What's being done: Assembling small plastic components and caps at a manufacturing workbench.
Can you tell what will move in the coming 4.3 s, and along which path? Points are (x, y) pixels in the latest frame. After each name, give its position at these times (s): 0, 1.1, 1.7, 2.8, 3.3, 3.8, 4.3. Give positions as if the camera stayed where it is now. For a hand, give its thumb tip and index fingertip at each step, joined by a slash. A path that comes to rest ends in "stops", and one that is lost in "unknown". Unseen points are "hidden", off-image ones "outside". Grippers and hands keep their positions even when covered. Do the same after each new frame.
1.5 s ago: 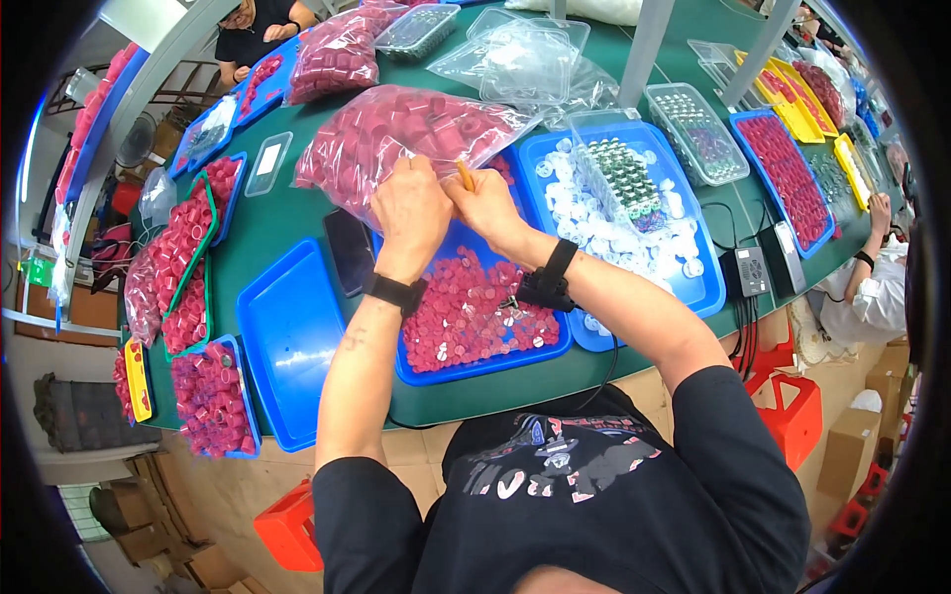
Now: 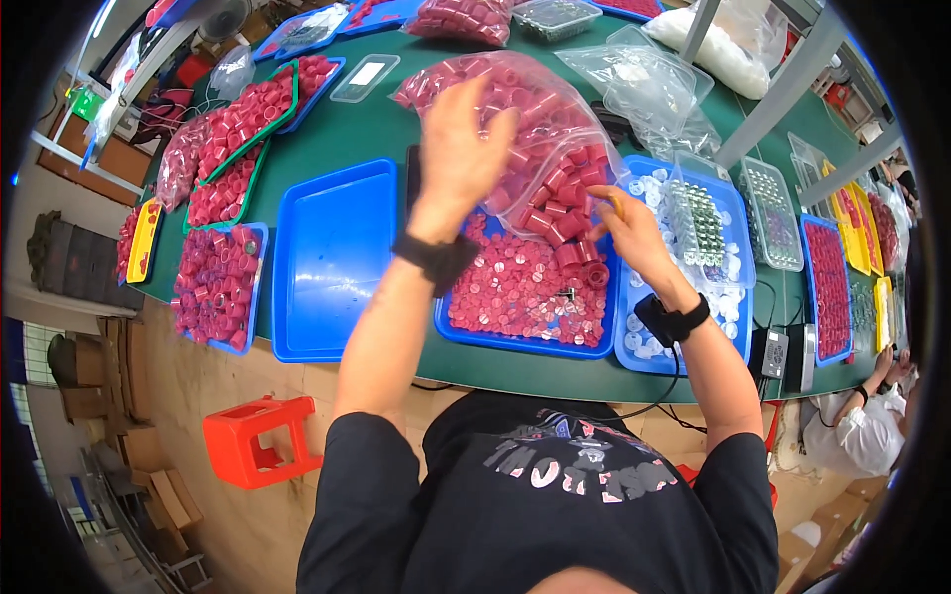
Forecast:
thin yellow stick tool: hidden (663, 269) (541, 277) stops
black-framed eyeglasses: hidden hidden hidden (560, 396) (590, 311) (599, 325) (602, 317)
left hand: (512, 118)/(482, 75) (449, 185)/(418, 140) outside/(90, 500) (256, 293)/(229, 236) (524, 268)/(524, 234) (525, 272)/(520, 231) outside
right hand: (600, 208)/(590, 194) (636, 254)/(613, 254) (559, 288)/(530, 264) (808, 362)/(813, 382) (667, 284)/(671, 245) (639, 303)/(637, 280) (657, 288)/(664, 262)

